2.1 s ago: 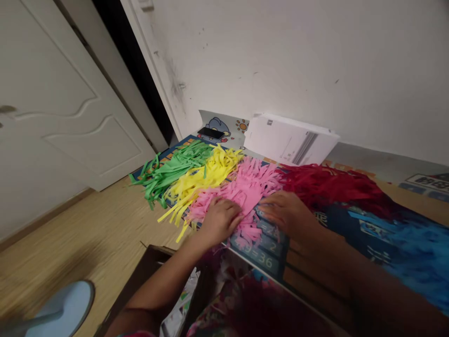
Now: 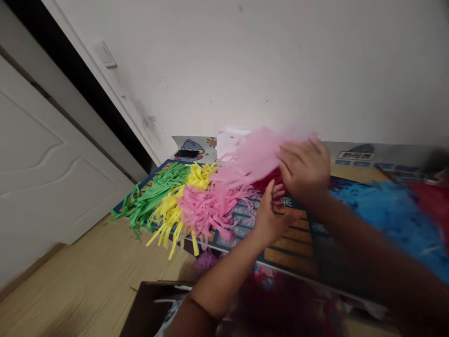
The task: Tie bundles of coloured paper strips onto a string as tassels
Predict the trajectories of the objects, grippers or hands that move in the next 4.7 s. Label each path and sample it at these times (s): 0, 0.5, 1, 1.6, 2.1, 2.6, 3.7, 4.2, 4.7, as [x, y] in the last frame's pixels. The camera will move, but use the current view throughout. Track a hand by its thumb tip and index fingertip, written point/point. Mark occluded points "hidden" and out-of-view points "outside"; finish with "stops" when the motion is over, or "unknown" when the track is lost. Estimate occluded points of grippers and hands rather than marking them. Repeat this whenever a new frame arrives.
pink fringed paper sheet: [260, 154] [302, 231] [312, 232] [300, 226] [270, 235] [321, 251] [299, 223] [297, 221] [309, 226]
left hand: [292, 206]/[275, 181] [304, 263]/[311, 243] [283, 252]/[284, 213] [270, 228]/[277, 214] [216, 232]/[234, 208] [294, 249]/[299, 240] [283, 225]/[277, 231] [284, 222]/[282, 219] [287, 243]/[287, 235]
right hand: [281, 161]/[275, 160] [316, 254]/[307, 251] [300, 226]/[294, 226] [295, 234]/[287, 220] unknown

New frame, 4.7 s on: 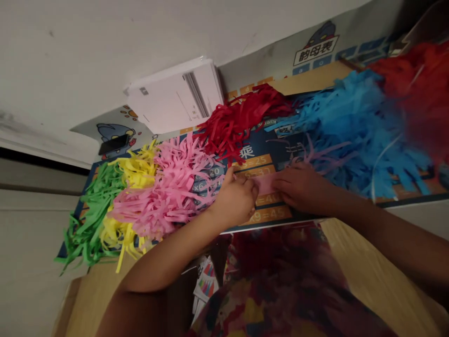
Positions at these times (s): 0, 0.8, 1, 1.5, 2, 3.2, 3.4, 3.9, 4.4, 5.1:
left hand: [255, 201]/[254, 192] [249, 186]/[245, 184] [248, 181]/[245, 183] [246, 179]/[240, 186] [258, 186]/[254, 186] [245, 187]/[244, 189] [245, 186]/[243, 189] [255, 188]/[251, 189] [255, 187]/[253, 186] [246, 184]/[243, 188]
right hand: [280, 192]/[276, 192] [276, 175]/[279, 180] [276, 173]/[282, 179] [274, 172]/[284, 178] [273, 184]/[274, 185] [279, 177]/[282, 180] [279, 177]/[284, 180] [271, 183]/[270, 187] [266, 181]/[269, 184] [275, 177]/[280, 178]

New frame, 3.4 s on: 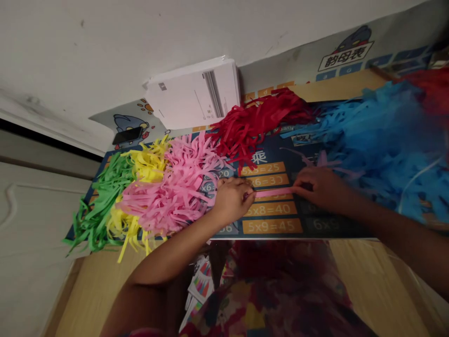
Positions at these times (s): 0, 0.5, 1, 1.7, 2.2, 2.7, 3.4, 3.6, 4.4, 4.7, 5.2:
pink fringed paper sheet: [273, 193] [272, 194] [270, 191] [271, 192] [273, 190] [301, 249] [283, 293] [276, 285] [248, 267] [250, 265] [271, 258]
thin pink tie strip: [291, 151] [291, 151] [291, 151] [291, 151] [291, 151] [291, 151] [291, 151] [292, 147] [296, 134] [290, 195] [285, 244]
left hand: [254, 193]/[252, 196] [265, 196]/[261, 197] [265, 195]/[262, 194] [255, 191]/[252, 194] [269, 197]/[265, 196] [274, 250]/[283, 243] [281, 255]/[289, 251] [279, 252]/[287, 249] [252, 226]/[253, 233] [260, 227]/[265, 228] [280, 246]/[285, 242]
right hand: [292, 187]/[296, 191] [283, 193]/[281, 197] [278, 191]/[280, 194] [287, 186]/[292, 188] [280, 193]/[282, 196] unknown

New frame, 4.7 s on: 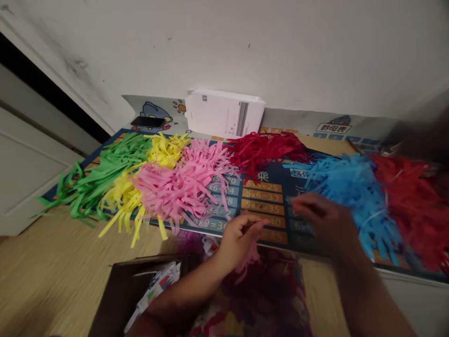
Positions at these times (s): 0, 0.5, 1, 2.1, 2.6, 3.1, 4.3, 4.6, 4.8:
pink fringed paper sheet: [249, 253] [266, 251] [264, 251] [279, 254] [271, 254] [269, 254] [255, 260] stops
white string: hidden hidden hidden hidden hidden [423, 173] [277, 231] [280, 228] [282, 226]
thin pink tie strip: [290, 204] [284, 240] [290, 247] [299, 233] hidden hidden hidden hidden hidden
left hand: [266, 221]/[265, 227] [277, 241]/[280, 240] [285, 249]/[280, 247] [285, 240]/[296, 245] [287, 241]/[289, 245] [286, 238]/[293, 237] [264, 227]/[260, 223] stops
right hand: [295, 200]/[292, 199] [280, 239]/[281, 235] [290, 244]/[290, 249] [292, 241]/[289, 241] [354, 214]/[346, 214] [417, 161]/[421, 176] [289, 243]/[285, 243] [291, 238]/[289, 236] [293, 236]/[290, 235]

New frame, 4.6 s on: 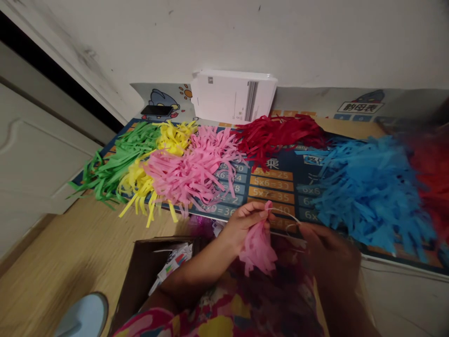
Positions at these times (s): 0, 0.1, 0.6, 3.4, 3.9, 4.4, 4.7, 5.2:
pink fringed paper sheet: [259, 245] [259, 246] [260, 244] [247, 247] stops
pile of pink fringed paper: [195, 168] [195, 168] [195, 168] [191, 169] [192, 177] stops
left hand: [269, 214]/[264, 209] [270, 214]/[266, 209] [272, 213]/[266, 209] [193, 173]/[195, 166] [179, 191]/[180, 183] [170, 161]/[176, 161] [170, 162]/[174, 163] [168, 163]/[172, 165]

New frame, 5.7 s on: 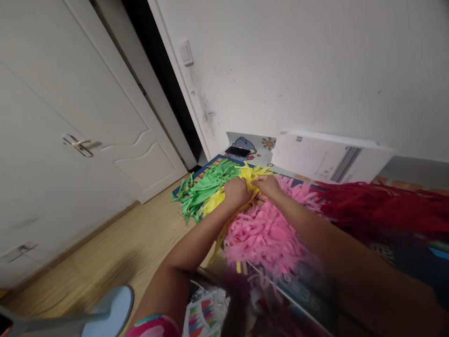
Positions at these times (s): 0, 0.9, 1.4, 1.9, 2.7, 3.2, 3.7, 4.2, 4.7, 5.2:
yellow fringed paper sheet: [249, 183] [246, 137] [384, 222] [416, 299] [394, 311] [393, 315] [385, 300] [385, 298] [400, 298] [393, 295]
left hand: [252, 189]/[244, 185] [236, 121]/[238, 120] [376, 221]/[399, 225] [413, 320]/[425, 309] [345, 291]/[362, 298] [365, 312]/[375, 312] [360, 278]/[343, 275] [357, 274]/[344, 267] [372, 307]/[359, 288] [352, 282]/[361, 288]
right hand: [252, 180]/[252, 184] [247, 192]/[244, 193] [308, 237]/[301, 226] unknown

